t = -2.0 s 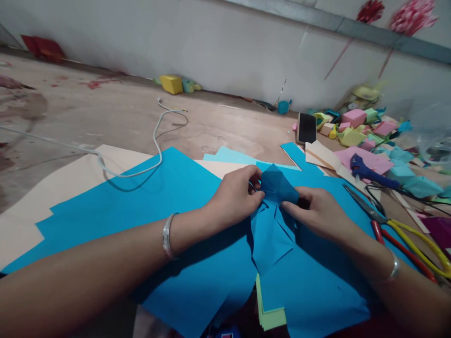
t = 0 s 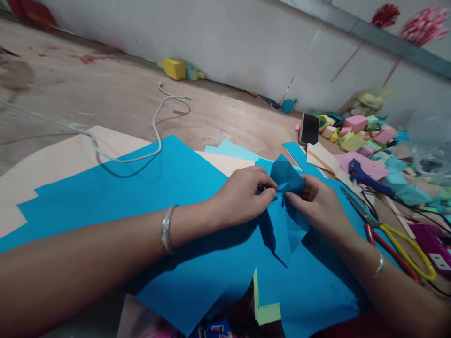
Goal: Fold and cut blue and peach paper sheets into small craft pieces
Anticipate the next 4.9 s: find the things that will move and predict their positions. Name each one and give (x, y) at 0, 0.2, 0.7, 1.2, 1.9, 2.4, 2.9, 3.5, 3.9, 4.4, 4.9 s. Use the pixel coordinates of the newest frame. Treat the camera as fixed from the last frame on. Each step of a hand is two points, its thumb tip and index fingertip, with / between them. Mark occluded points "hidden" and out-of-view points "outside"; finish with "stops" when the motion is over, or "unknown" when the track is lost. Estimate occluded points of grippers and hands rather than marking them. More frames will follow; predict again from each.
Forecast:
folded blue origami paper: (285, 208) (283, 206) (277, 216) (280, 220) (278, 232) (272, 233) (274, 235) (277, 236) (279, 236) stops
left hand: (272, 190)/(279, 193) (268, 187)/(276, 192) (270, 193)/(275, 196) (270, 188)/(277, 193) (269, 206)/(274, 204) (260, 201)/(265, 203) (265, 206)/(270, 206) (265, 191)/(277, 196) (262, 209)/(266, 204) (261, 205)/(266, 207) (263, 206)/(269, 212)
right hand: (284, 193)/(286, 186) (286, 191)/(292, 186) (286, 200)/(283, 200) (283, 201)/(280, 198) (279, 206)/(275, 204) (279, 211)/(286, 221) (280, 212)/(287, 222) (285, 210)/(282, 216) (287, 210)/(285, 216) (288, 210)/(292, 217) (285, 206)/(300, 216)

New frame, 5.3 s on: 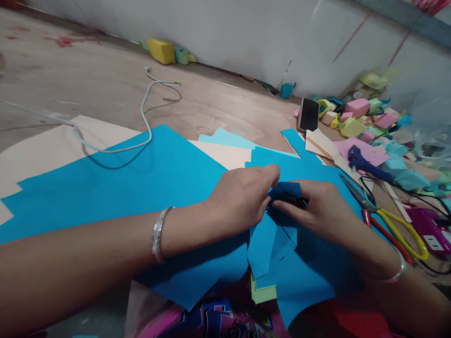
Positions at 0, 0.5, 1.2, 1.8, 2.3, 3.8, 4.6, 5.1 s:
folded blue origami paper: (273, 227) (276, 233) (272, 234) (275, 234) (266, 227) (273, 232) (283, 236) (276, 241)
left hand: (265, 197)/(271, 188) (260, 201)/(262, 203) (256, 200)/(259, 203) (260, 200)/(261, 202) (257, 192)/(269, 194) (268, 198)/(266, 200) (263, 198)/(269, 194) (258, 197)/(269, 199)

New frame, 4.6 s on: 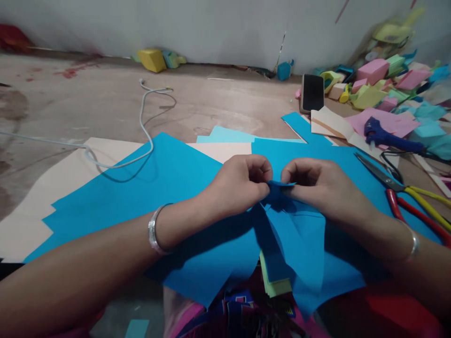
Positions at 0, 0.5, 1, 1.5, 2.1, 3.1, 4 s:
folded blue origami paper: (289, 229) (282, 235) (278, 238) (283, 239) (278, 234) (286, 241) (287, 235)
left hand: (265, 192)/(271, 187) (260, 191)/(272, 193) (264, 193)/(275, 197) (266, 194)/(277, 198) (271, 196)/(273, 195) (271, 202)/(272, 205) (274, 197)/(276, 199)
right hand: (285, 191)/(284, 188) (284, 189)/(279, 192) (279, 191)/(284, 203) (282, 190)/(287, 200) (282, 192)/(285, 203) (292, 197)/(299, 211) (288, 193)/(286, 202)

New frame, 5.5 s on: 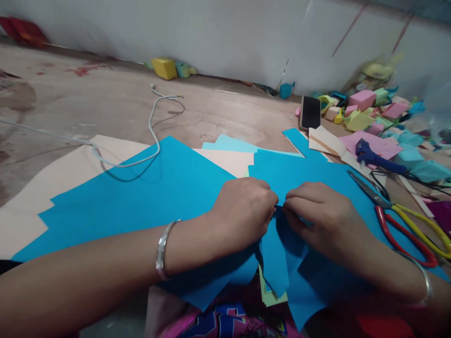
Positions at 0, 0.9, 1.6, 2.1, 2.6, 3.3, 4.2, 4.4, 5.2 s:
folded blue origami paper: (279, 246) (272, 247) (274, 216) (264, 217) (260, 185) (277, 167) (281, 183) (282, 182) (289, 181)
left hand: (267, 208)/(267, 211) (259, 204)/(272, 183) (267, 170)/(278, 183) (267, 173)/(275, 185) (269, 171)/(280, 180) (282, 183)/(268, 184) (286, 207)/(292, 180) (290, 207)/(295, 179) (296, 213)/(293, 177)
right hand: (290, 206)/(290, 219) (280, 202)/(276, 208) (285, 180)/(276, 187) (276, 181)/(278, 191) (284, 180)/(270, 168) (283, 181)/(299, 191) (291, 187)/(285, 185) (289, 185)/(284, 184) (295, 181)/(294, 181)

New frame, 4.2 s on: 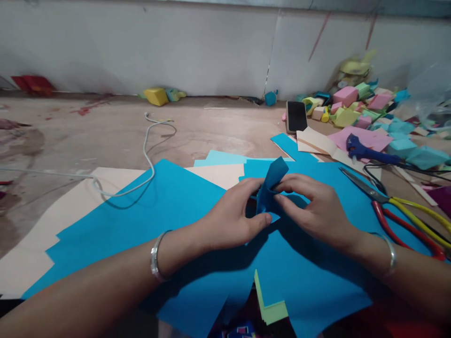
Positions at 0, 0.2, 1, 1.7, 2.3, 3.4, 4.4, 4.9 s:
folded blue origami paper: (268, 192) (270, 192) (276, 190) (271, 204) (276, 189) (269, 195) (273, 193) (275, 193)
left hand: (275, 217)/(279, 189) (278, 217)/(281, 187) (284, 222)/(279, 186) (254, 202)/(264, 199) (273, 198)/(259, 190) (260, 191)/(249, 194) (264, 187)/(257, 189) (269, 214)/(268, 193)
right hand: (279, 195)/(273, 194) (278, 194)/(272, 193) (283, 189)/(281, 189) (279, 204)/(276, 203) (282, 191)/(282, 191) (277, 197)/(279, 201) (278, 196)/(284, 200) (279, 192)/(281, 197)

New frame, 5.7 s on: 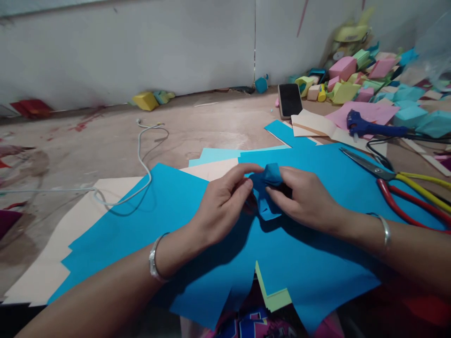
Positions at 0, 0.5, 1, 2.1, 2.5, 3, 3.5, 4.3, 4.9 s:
folded blue origami paper: (266, 191) (268, 191) (269, 193) (271, 181) (269, 184) (273, 188) (262, 189) (261, 195) (261, 197)
left hand: (254, 182)/(261, 169) (248, 192)/(261, 184) (259, 197)/(263, 175) (256, 179)/(250, 186) (255, 189)/(255, 189) (256, 193)/(267, 175) (257, 196)/(261, 178) (254, 199)/(264, 199) (250, 197)/(259, 200)
right hand: (270, 188)/(276, 194) (270, 190)/(274, 195) (270, 192)/(274, 197) (278, 179)/(287, 185) (270, 183)/(282, 190) (270, 185)/(272, 192) (268, 201)/(263, 194) (269, 193)/(262, 191) (262, 207)/(262, 196)

